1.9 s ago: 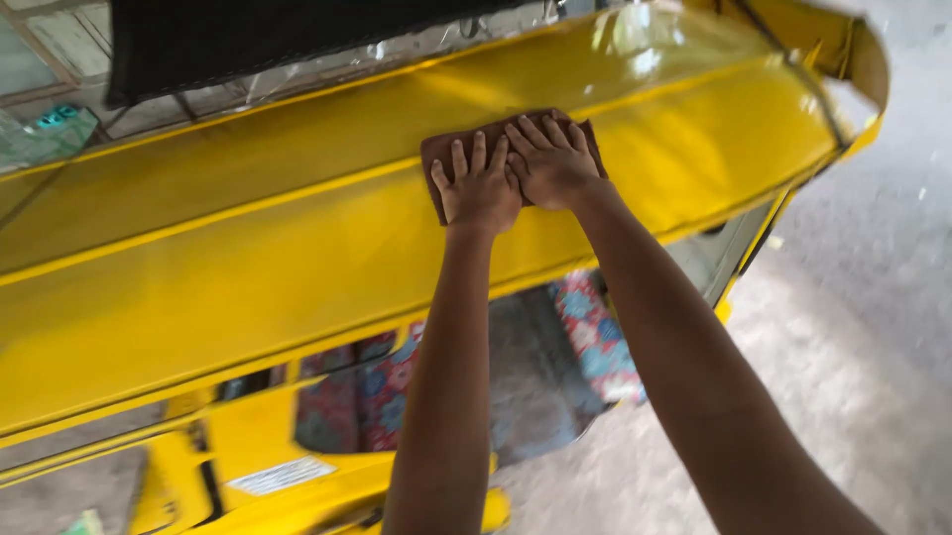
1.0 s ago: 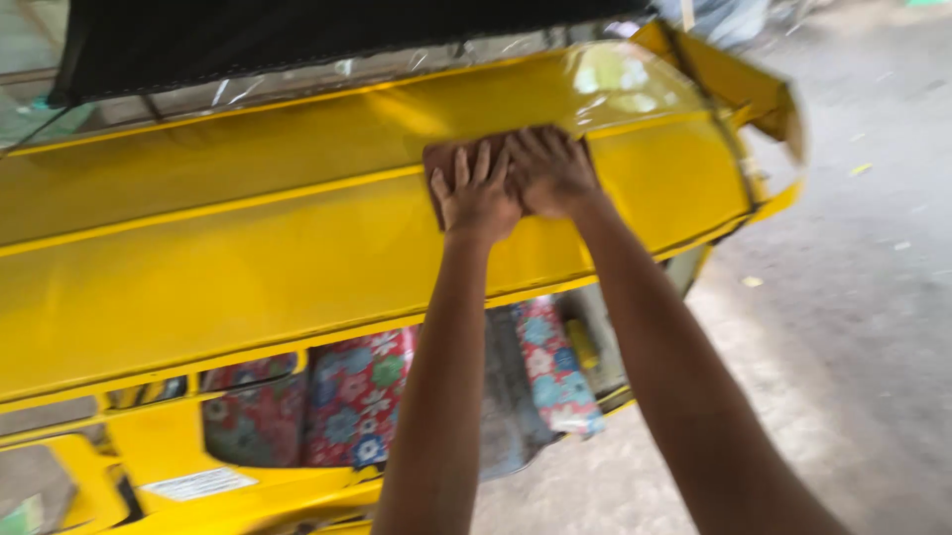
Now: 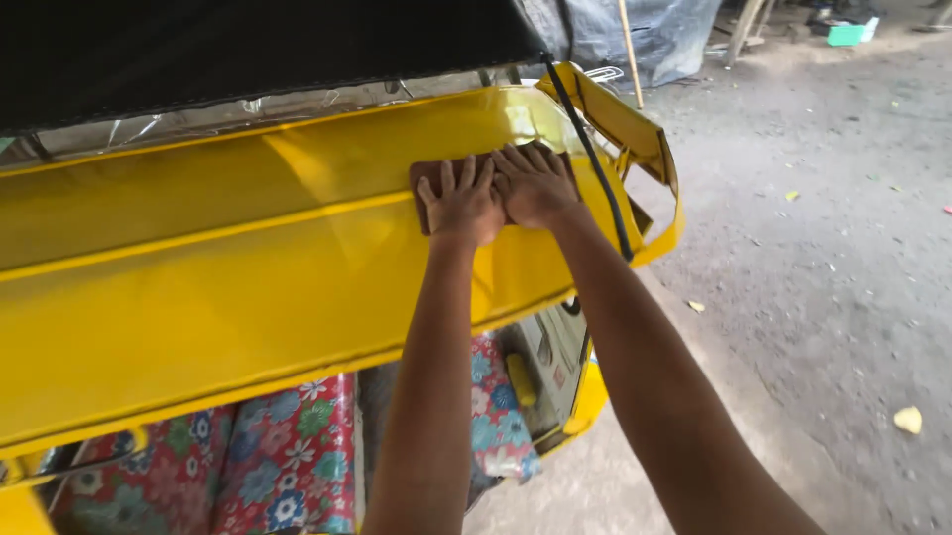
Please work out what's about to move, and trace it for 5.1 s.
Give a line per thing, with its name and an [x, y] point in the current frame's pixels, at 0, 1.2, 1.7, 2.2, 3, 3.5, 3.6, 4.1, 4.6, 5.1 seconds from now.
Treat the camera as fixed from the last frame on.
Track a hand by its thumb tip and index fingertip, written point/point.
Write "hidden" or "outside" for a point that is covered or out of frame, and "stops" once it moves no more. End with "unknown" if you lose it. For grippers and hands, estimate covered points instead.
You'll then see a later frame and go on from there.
brown cleaning cloth: [494, 189] [397, 245] [284, 229] [234, 198] [61, 347] outside outside [21, 233] [12, 319] [33, 285]
left hand: [495, 198]/[487, 159] [394, 263]/[389, 222] [272, 232]/[269, 198] [227, 206]/[220, 175] [45, 376]/[41, 325] outside outside outside/[8, 209] outside outside/[12, 249]
right hand: [499, 183]/[495, 157] [395, 247]/[397, 203] [271, 221]/[279, 188] [220, 188]/[228, 160] [49, 357]/[62, 301] outside outside [3, 231]/[19, 196] outside/[25, 274] [24, 279]/[45, 241]

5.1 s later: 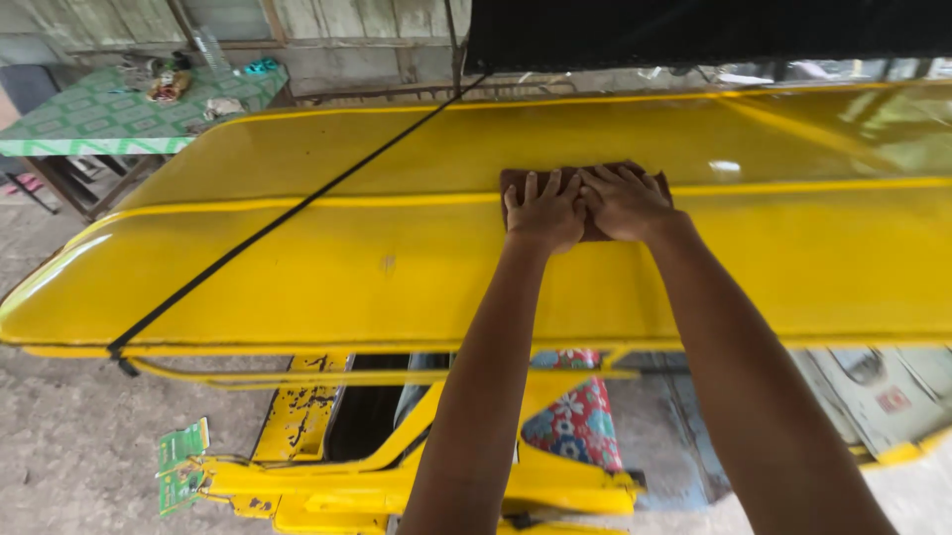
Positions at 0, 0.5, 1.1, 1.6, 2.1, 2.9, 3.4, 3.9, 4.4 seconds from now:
brown cleaning cloth: [585, 202] [583, 112] [607, 111] [698, 194] [717, 194] [664, 92] [749, 143] [811, 222] [790, 122]
left hand: [580, 203]/[576, 170] [580, 112]/[575, 97] [606, 109]/[601, 93] [701, 197]/[690, 169] [722, 194]/[715, 163] [662, 93]/[656, 81] [758, 147]/[746, 127] [828, 226]/[814, 188] [788, 128]/[780, 110]
right hand: [586, 195]/[582, 168] [581, 108]/[577, 92] [606, 111]/[601, 93] [695, 215]/[692, 171] [722, 189]/[713, 161] [662, 105]/[660, 79] [748, 156]/[743, 123] [823, 218]/[815, 182] [794, 133]/[792, 100]

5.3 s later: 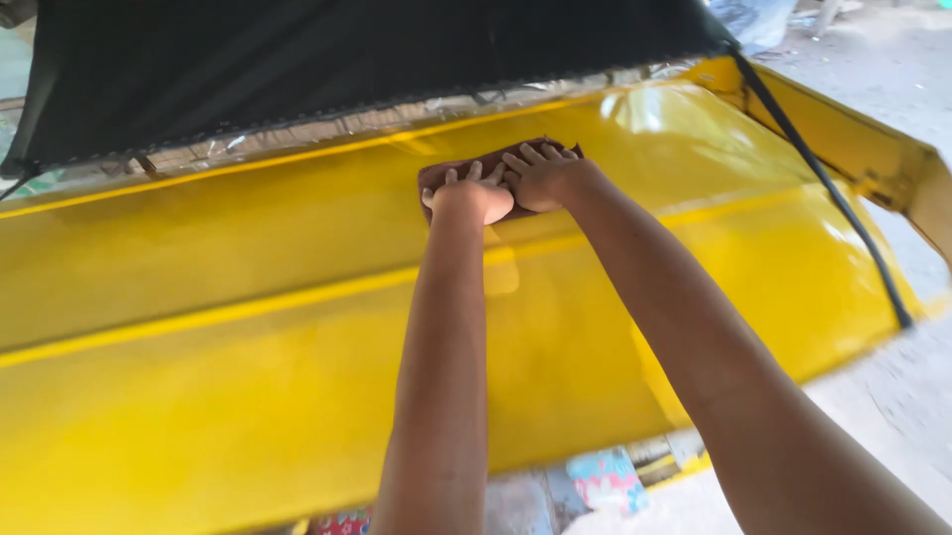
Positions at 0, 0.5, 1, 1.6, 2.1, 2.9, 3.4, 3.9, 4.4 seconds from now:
brown cleaning cloth: [501, 181] [546, 293] [567, 191] [585, 134] [651, 207] [682, 378] [792, 396] [911, 266] [866, 219]
left hand: [498, 194]/[500, 167] [553, 314]/[549, 262] [566, 206]/[568, 170] [592, 142]/[583, 120] [663, 218]/[650, 186] [695, 390]/[679, 337] [785, 400]/[779, 348] [950, 289]/[947, 243] [932, 230]/[905, 190]
right hand: [505, 198]/[502, 167] [559, 293]/[558, 246] [578, 198]/[566, 175] [593, 149]/[581, 129] [659, 223]/[645, 190] [703, 377]/[697, 337] [815, 392]/[809, 365] [914, 303]/[944, 253] [889, 271]/[849, 230]

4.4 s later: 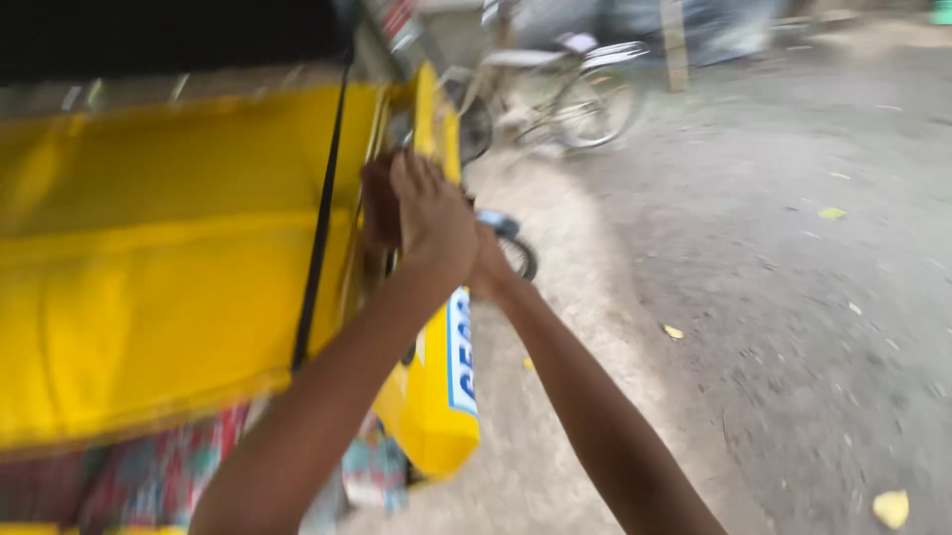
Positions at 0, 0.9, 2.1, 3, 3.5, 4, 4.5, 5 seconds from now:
brown cleaning cloth: [402, 201] [423, 130] [445, 140] [443, 134] [433, 98] [428, 128] [434, 150] [435, 103]
left hand: [461, 219]/[444, 173] [456, 152]/[442, 106] [459, 153]/[437, 115] [455, 148]/[431, 112] [442, 109]/[422, 80] [439, 142]/[418, 108] [448, 164]/[421, 131] [447, 109]/[427, 82]
right hand: [429, 259]/[434, 213] [447, 148]/[442, 107] [454, 157]/[424, 121] [454, 147]/[424, 114] [445, 108]/[420, 82] [436, 145]/[406, 112] [448, 163]/[417, 134] [449, 107]/[423, 84]

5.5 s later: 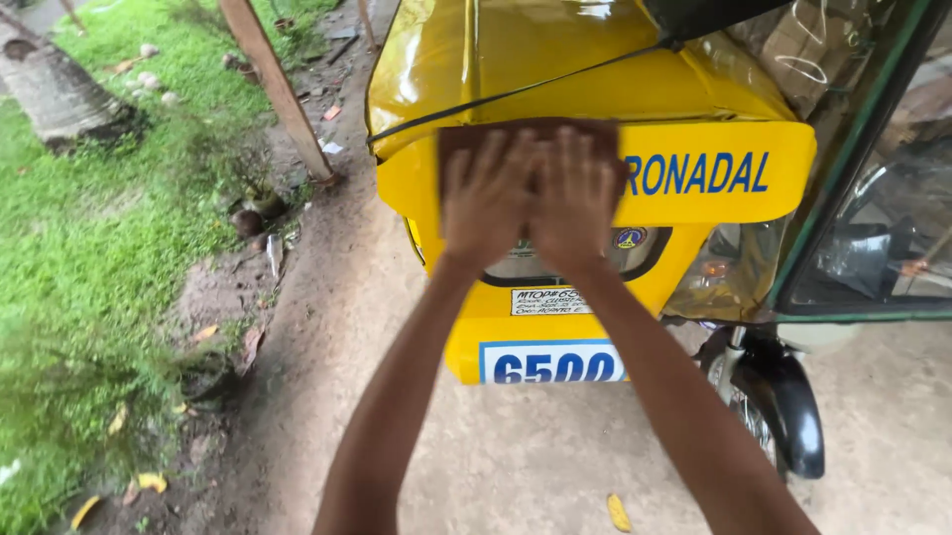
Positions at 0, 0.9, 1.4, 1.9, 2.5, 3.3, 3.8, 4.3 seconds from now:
brown cleaning cloth: [530, 178] [748, 203] [548, 218] [542, 216] [695, 183] [567, 251] [618, 411] [600, 516]
left hand: [531, 198]/[537, 145] [754, 224]/[784, 173] [535, 245]/[556, 193] [544, 238]/[554, 187] [698, 206]/[715, 158] [535, 247]/[531, 204] [612, 407]/[629, 388] [577, 503]/[618, 474]
right hand: [537, 206]/[553, 143] [759, 219]/[791, 170] [544, 243]/[573, 185] [553, 243]/[565, 190] [698, 203]/[722, 155] [578, 269]/[579, 240] [624, 422]/[643, 373] [583, 519]/[559, 466]

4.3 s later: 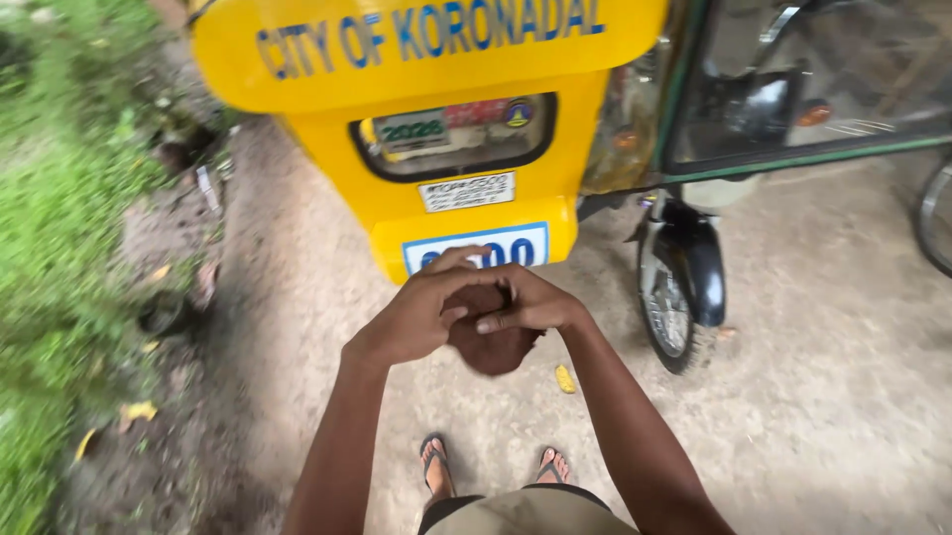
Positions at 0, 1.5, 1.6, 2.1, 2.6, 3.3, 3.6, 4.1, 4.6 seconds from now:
brown cleaning cloth: [489, 327] [392, 319] [419, 300] [422, 283] [374, 251] [317, 232] [302, 210] [276, 174] [288, 195]
left hand: [463, 316]/[497, 282] [345, 304]/[347, 287] [371, 305]/[369, 284] [386, 283]/[397, 271] [342, 243]/[354, 233] [297, 223]/[310, 208] [290, 209]/[298, 203] [216, 164]/[224, 149] [233, 194]/[247, 179]
right hand: [479, 336]/[455, 297] [418, 330]/[423, 319] [447, 313]/[451, 303] [440, 286]/[448, 277] [391, 248]/[404, 235] [347, 216]/[347, 206] [344, 212]/[349, 206] [293, 173]/[307, 172] [300, 183]/[309, 185]

